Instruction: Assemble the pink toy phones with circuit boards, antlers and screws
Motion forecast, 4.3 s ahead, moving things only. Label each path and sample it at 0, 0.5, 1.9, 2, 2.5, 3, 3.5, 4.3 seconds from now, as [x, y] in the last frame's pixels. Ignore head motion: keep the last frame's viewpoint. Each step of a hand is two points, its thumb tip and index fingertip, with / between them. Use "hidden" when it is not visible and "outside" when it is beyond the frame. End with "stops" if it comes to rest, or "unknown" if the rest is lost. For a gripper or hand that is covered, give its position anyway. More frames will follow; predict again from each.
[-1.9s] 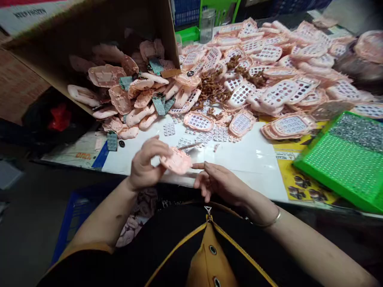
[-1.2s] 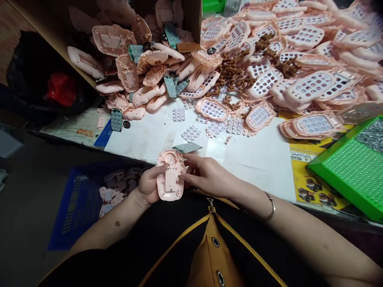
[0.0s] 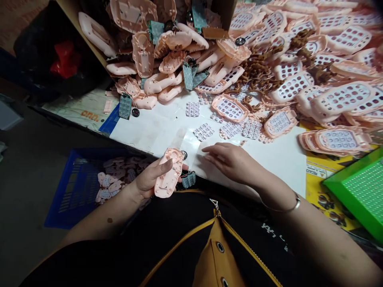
pink phone back shell: [169, 173] [167, 172] [194, 176] [195, 178] [198, 180] [203, 182] [210, 168] [219, 192]
small round black speaker: [184, 155] hidden [209, 165] [210, 166] [214, 169] [213, 163] [216, 164] [221, 179]
left hand: [174, 160]/[182, 160] [169, 163]/[178, 154] [183, 165]/[214, 165] [188, 169]/[219, 168] [191, 174]/[221, 166] [205, 183]/[226, 171] [220, 177]/[226, 167] [234, 184]/[229, 184]
right hand: [207, 161]/[202, 154] [192, 156]/[188, 157] [218, 175]/[205, 168] [215, 174]/[207, 168] [222, 177]/[213, 176] [219, 170]/[210, 167] [215, 166]/[220, 160] [233, 191]/[230, 164]

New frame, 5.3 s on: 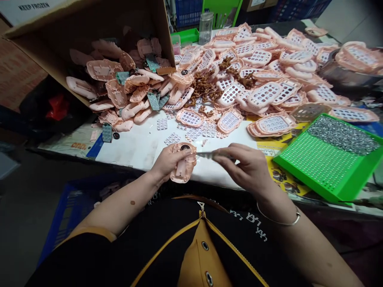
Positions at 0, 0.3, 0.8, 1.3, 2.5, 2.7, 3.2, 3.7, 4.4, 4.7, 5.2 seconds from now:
pink phone back shell: [183, 163] [184, 170] [185, 168] [186, 171] [188, 171] [189, 172] [189, 171] [187, 165] stops
green circuit board: [214, 155] [212, 156] [210, 149] [207, 143] [205, 140] [206, 140] [207, 145] [191, 168] [191, 169] [192, 168] [191, 166]
small round black speaker: [185, 148] [187, 154] [188, 153] [190, 156] [192, 155] [193, 155] [192, 155] [188, 151] stops
left hand: [193, 150]/[193, 151] [196, 156]/[196, 158] [196, 154]/[198, 159] [191, 148]/[198, 160] [198, 160]/[200, 158] [201, 157]/[200, 161] [200, 155]/[198, 160] [195, 155]/[195, 151] [191, 151]/[190, 148] [190, 149]/[190, 148] [182, 147]/[192, 148]
right hand: [214, 161]/[212, 156] [215, 151]/[211, 141] [216, 146]/[216, 147] [208, 141]/[214, 138] [204, 139]/[209, 133] [205, 140]/[210, 133] [207, 145]/[208, 140] [198, 178]/[188, 168] [198, 177]/[189, 167] [198, 175]/[189, 164] [199, 174]/[188, 164]

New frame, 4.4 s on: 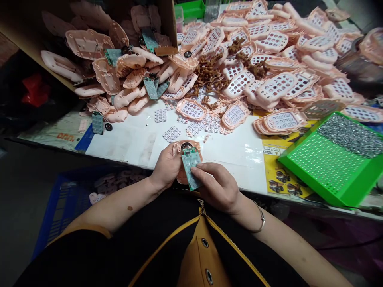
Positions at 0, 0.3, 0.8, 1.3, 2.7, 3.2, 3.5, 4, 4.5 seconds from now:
pink phone back shell: [188, 163] [187, 162] [188, 164] [185, 164] [190, 167] [213, 166] [276, 184] [282, 184] [286, 184]
green circuit board: [193, 170] [194, 169] [193, 166] [187, 166] [191, 167] [213, 167] [275, 186] [281, 185] [286, 185]
small round black speaker: [187, 147] [186, 147] [189, 147] [187, 148] [193, 152] [219, 151] [291, 173] [291, 172] [295, 173]
left hand: [194, 149]/[191, 145] [192, 147]/[192, 145] [183, 145]/[194, 145] [192, 154]/[193, 149] [203, 164]/[204, 151] [228, 166]/[226, 155] [303, 194]/[296, 184] [306, 188]/[293, 176] [313, 189]/[293, 177]
right hand: [200, 178]/[191, 168] [200, 176]/[192, 165] [201, 174]/[190, 164] [182, 190]/[190, 157] [185, 180]/[193, 153] [222, 178]/[241, 143] unknown

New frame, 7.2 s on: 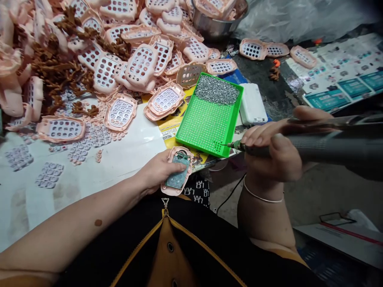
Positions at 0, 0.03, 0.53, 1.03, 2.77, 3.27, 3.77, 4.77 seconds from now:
pink phone back shell: [177, 171] [177, 171] [178, 170] [176, 168] [170, 173] [73, 197] [47, 202] [48, 222]
green circuit board: [178, 173] [178, 173] [178, 171] [176, 169] [171, 175] [72, 199] [46, 205] [46, 224]
small round black speaker: [181, 155] [182, 155] [181, 154] [176, 152] [172, 157] [69, 176] [44, 181] [45, 198]
grey electric screwdriver: [317, 145] [319, 145] [312, 133] hidden hidden hidden hidden hidden
left hand: [191, 168]/[187, 160] [191, 168]/[187, 160] [191, 166]/[187, 156] [186, 164]/[184, 154] [179, 170]/[179, 159] [75, 191]/[87, 174] [43, 199]/[63, 181] [45, 217]/[66, 199]
right hand: [269, 140]/[288, 120] [270, 140]/[297, 118] [244, 135]/[264, 112] [246, 197]/[248, 175] [250, 233]/[253, 169] [145, 171]/[140, 157] [112, 135]/[121, 137] [96, 179]/[86, 188]

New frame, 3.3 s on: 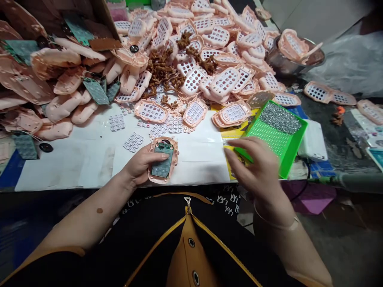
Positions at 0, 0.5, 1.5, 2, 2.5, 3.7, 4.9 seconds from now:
pink phone back shell: [163, 160] [147, 158] [151, 171] [167, 184] [170, 176] [172, 184] [167, 182]
green circuit board: [162, 162] [146, 159] [150, 172] [166, 185] [170, 178] [172, 185] [167, 183]
small round black speaker: [165, 144] [149, 141] [154, 153] [171, 163] [174, 159] [181, 169] [173, 166]
brown plastic antlers: hidden hidden [177, 161] [193, 180] [199, 146] [187, 165] [175, 156]
left hand: [170, 157]/[173, 148] [151, 153]/[157, 146] [157, 166]/[164, 160] [174, 182]/[181, 171] [182, 173]/[182, 161] [185, 183]/[186, 176] [180, 179]/[180, 171]
right hand: [233, 160]/[232, 148] [192, 125]/[193, 128] [181, 153]/[173, 157] [183, 183]/[180, 171] [205, 149]/[202, 149] [180, 159]/[180, 154] [182, 158]/[178, 152]

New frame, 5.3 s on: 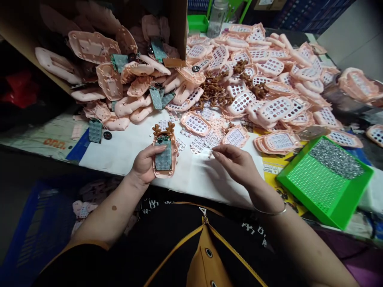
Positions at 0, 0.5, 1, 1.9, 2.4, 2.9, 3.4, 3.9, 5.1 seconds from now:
pink phone back shell: [164, 156] [162, 157] [169, 156] [203, 165] [208, 167] [220, 172] [213, 184] [214, 186] [199, 166]
green circuit board: [163, 155] [162, 157] [169, 153] [204, 163] [209, 165] [220, 172] [214, 184] [215, 185] [201, 165]
brown plastic antlers: [163, 130] [168, 133] [173, 130] [209, 137] [214, 139] [230, 145] [228, 156] [229, 158] [204, 139]
pink phone front shell with keyholes: [196, 124] [193, 123] [211, 144] [200, 132] stops
pink phone front shell with keypad: [280, 141] [280, 141] [280, 141] [282, 137] [277, 138] [239, 164] [235, 181] [241, 184] [235, 175]
left hand: [165, 147]/[173, 144] [154, 139]/[174, 133] [161, 142]/[182, 141] [207, 157]/[213, 150] [212, 159]/[218, 154] [225, 168]/[226, 160] [217, 181]/[222, 158] [218, 180]/[223, 165] [191, 141]/[211, 149]
right hand: [213, 154]/[212, 153] [192, 134]/[201, 121] [212, 157]/[220, 136] [274, 148]/[269, 149] [267, 146]/[266, 149] [243, 188]/[233, 185] [265, 189]/[239, 171] [267, 199]/[222, 170] [248, 188]/[229, 163]

